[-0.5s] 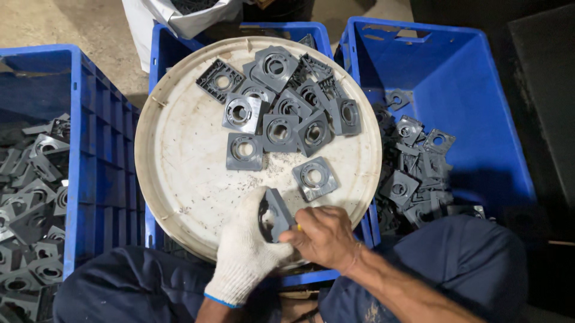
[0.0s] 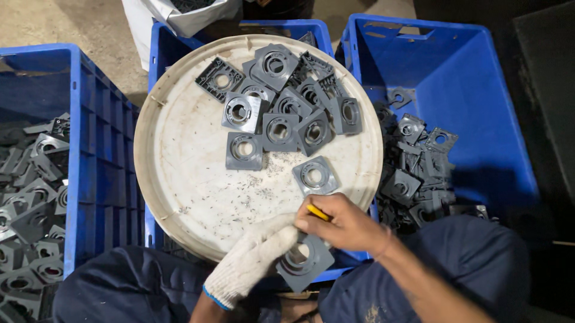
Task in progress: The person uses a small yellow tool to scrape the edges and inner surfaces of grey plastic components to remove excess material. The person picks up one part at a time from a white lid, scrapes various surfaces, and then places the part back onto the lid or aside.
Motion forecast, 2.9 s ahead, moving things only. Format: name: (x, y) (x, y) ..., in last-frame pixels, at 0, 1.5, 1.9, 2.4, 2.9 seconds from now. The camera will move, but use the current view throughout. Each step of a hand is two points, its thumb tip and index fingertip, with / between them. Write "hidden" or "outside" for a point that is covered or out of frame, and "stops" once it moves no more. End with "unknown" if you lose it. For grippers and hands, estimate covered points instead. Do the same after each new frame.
small yellow scraping tool: (317, 213) (317, 195) (326, 203) (305, 212) (297, 218)
grey square plastic part with round hole: (315, 178) (308, 194) (288, 222) stops
left hand: (290, 231)/(305, 218) (259, 204)/(243, 182) (290, 240)/(294, 190) (306, 250)/(282, 183) (297, 253)/(282, 199)
right hand: (301, 220)/(305, 221) (305, 205)/(306, 181) (306, 205)/(301, 197) (287, 252)/(307, 206) (283, 250)/(307, 219)

